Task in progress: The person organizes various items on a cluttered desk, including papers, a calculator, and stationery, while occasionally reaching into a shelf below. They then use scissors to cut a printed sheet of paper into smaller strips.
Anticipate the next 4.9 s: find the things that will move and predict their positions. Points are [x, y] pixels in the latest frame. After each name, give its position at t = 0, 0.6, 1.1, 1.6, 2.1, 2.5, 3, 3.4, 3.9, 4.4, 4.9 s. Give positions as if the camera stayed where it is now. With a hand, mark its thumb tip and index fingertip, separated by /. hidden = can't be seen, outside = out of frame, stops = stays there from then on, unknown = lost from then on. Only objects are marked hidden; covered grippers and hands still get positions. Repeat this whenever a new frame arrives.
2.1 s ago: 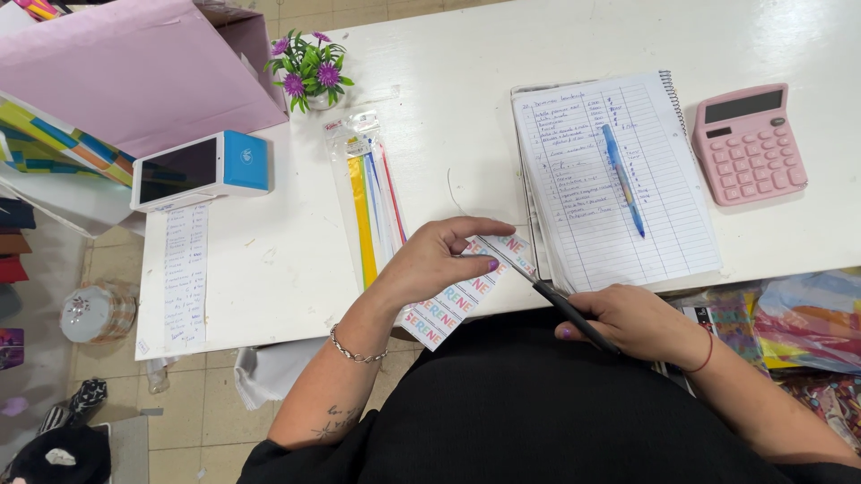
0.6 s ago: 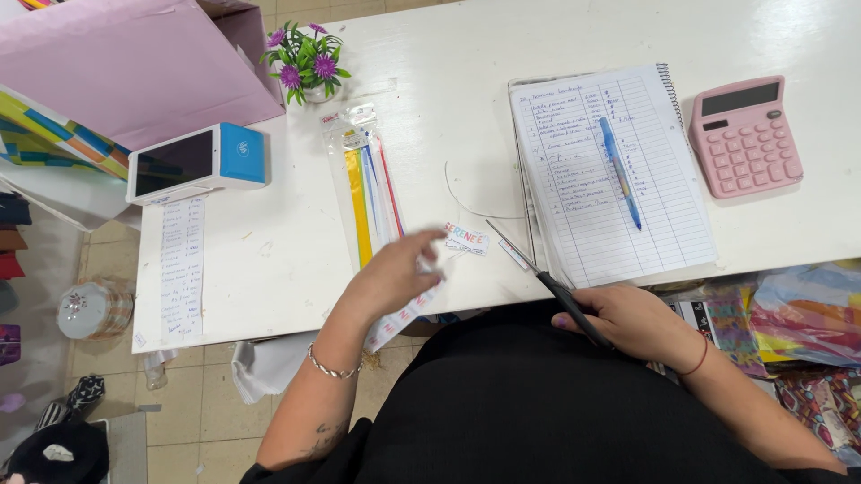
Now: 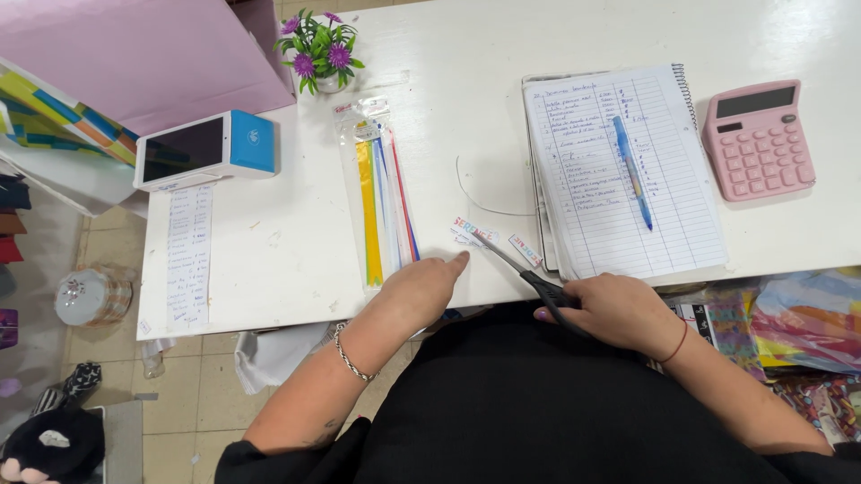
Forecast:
black-handled scissors: [527, 274] [534, 279] [537, 255] [543, 231] [532, 235] [540, 265] [531, 268] [533, 263] [534, 263] [536, 265] [550, 254]
printed label sheet: [408, 290] [405, 280] [429, 272] [465, 309] [467, 273] [454, 264] [454, 263] [454, 262] [456, 261] [457, 262] [455, 253]
left hand: [432, 291]/[460, 257] [417, 254]/[430, 220] [474, 246]/[463, 201] [512, 276]/[506, 232] [486, 254]/[494, 257] [473, 228]/[476, 231] [476, 231]/[481, 236] [475, 227]/[480, 233] [480, 229]/[485, 232] [485, 229]/[490, 232] [482, 219]/[472, 194]
right hand: [539, 308]/[576, 322] [543, 312]/[577, 323] [538, 301]/[558, 308] [511, 282]/[521, 277] [510, 288]/[519, 285] [544, 307]/[554, 309] [536, 304]/[559, 314] [538, 300]/[562, 311] [538, 300]/[565, 309] [543, 304]/[569, 318] [553, 295]/[571, 314]

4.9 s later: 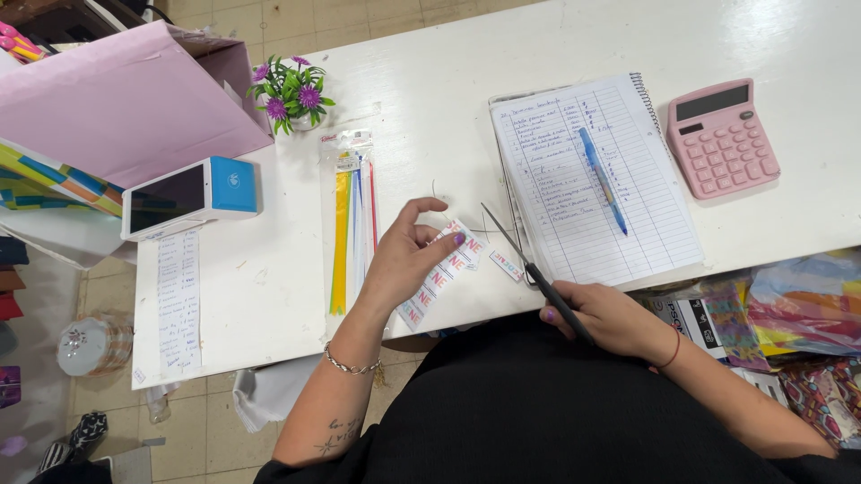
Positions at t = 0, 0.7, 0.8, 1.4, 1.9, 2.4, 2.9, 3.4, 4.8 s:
black-handled scissors: [530, 268] [517, 290] [517, 291] [516, 293] [518, 292] [518, 296] [517, 298] [551, 273] [511, 294]
printed label sheet: [436, 276] [439, 293] [439, 293] [438, 296] [438, 299] [436, 300] [433, 306] [417, 313] [442, 290]
left hand: [458, 240]/[448, 217] [462, 261]/[479, 225] [462, 263]/[480, 227] [461, 266]/[480, 232] [461, 272]/[477, 238] [460, 276]/[476, 239] [460, 284]/[477, 243] [440, 287]/[453, 249] [463, 271]/[438, 253]
right hand: [536, 308]/[557, 324] [531, 330]/[558, 334] [530, 332]/[558, 335] [530, 332]/[556, 335] [536, 333]/[566, 337] [535, 334]/[565, 340] [535, 337]/[567, 343] [560, 317]/[589, 331] [522, 334]/[552, 338]

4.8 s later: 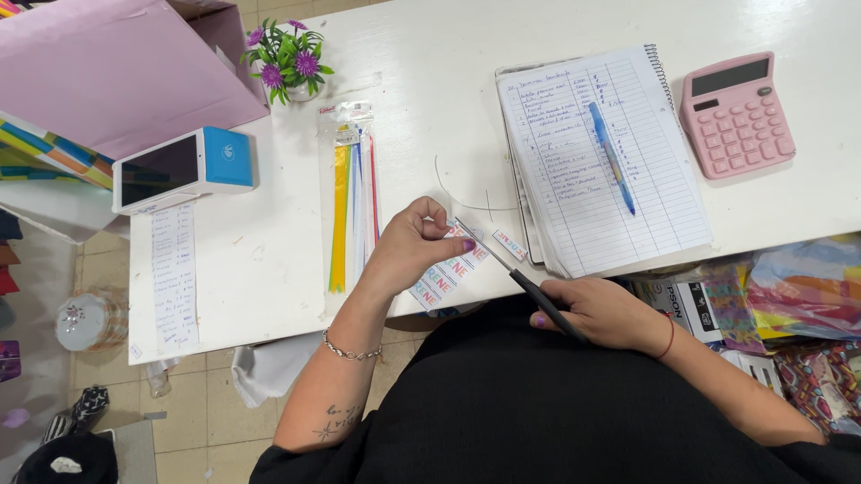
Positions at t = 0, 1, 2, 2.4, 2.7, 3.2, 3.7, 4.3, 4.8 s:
black-handled scissors: [515, 274] [534, 269] [523, 272] [518, 271] [521, 270] [522, 270] [544, 255] [528, 279] [521, 273]
printed label sheet: [445, 269] [443, 240] [452, 261] [455, 264] [457, 262] [457, 261] [427, 262] [436, 262] [454, 258]
small printed label: hidden hidden hidden hidden hidden [487, 226] [465, 235] stops
left hand: [466, 249]/[441, 231] [448, 227]/[455, 194] [466, 248]/[481, 213] [471, 250]/[486, 217] [470, 249]/[485, 213] [467, 240]/[482, 211] [431, 245]/[443, 218] [447, 244]/[440, 220] [467, 235]/[450, 209]
right hand: [526, 314]/[555, 319] [544, 308]/[568, 317] [539, 311]/[568, 319] [533, 312]/[563, 318] [533, 310]/[565, 318] [533, 308]/[567, 318] [550, 299]/[577, 318] [537, 316]/[565, 322] [530, 310]/[553, 321]

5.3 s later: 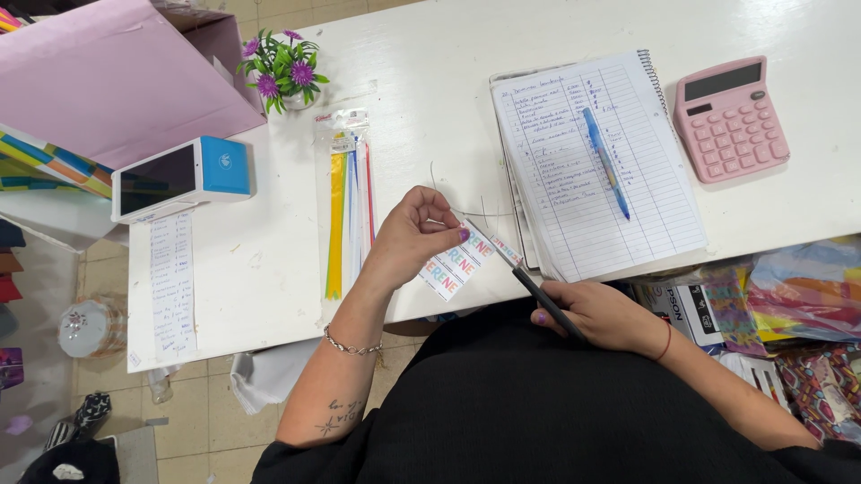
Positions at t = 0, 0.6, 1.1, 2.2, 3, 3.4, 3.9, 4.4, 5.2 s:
black-handled scissors: [519, 273] [522, 272] [529, 279] [521, 280] [521, 280] [521, 283] [518, 285] [540, 271] [517, 294]
printed label sheet: [453, 262] [452, 260] [445, 240] [464, 259] [465, 260] [463, 267] [461, 272] [435, 254] [452, 272]
small printed label: hidden hidden hidden hidden hidden [486, 239] [485, 244] [465, 245] [465, 245]
left hand: [465, 241]/[449, 212] [464, 239]/[453, 210] [451, 227]/[455, 198] [468, 253]/[481, 219] [467, 255]/[478, 215] [464, 252]/[475, 223] [465, 259]/[477, 227] [429, 256]/[436, 220] [456, 260]/[435, 240]
right hand: [528, 310]/[551, 322] [530, 313]/[558, 325] [540, 320]/[562, 324] [532, 322]/[558, 325] [531, 320]/[558, 327] [536, 323]/[564, 330] [533, 325]/[565, 332] [551, 313]/[579, 329] [531, 333]/[558, 336]

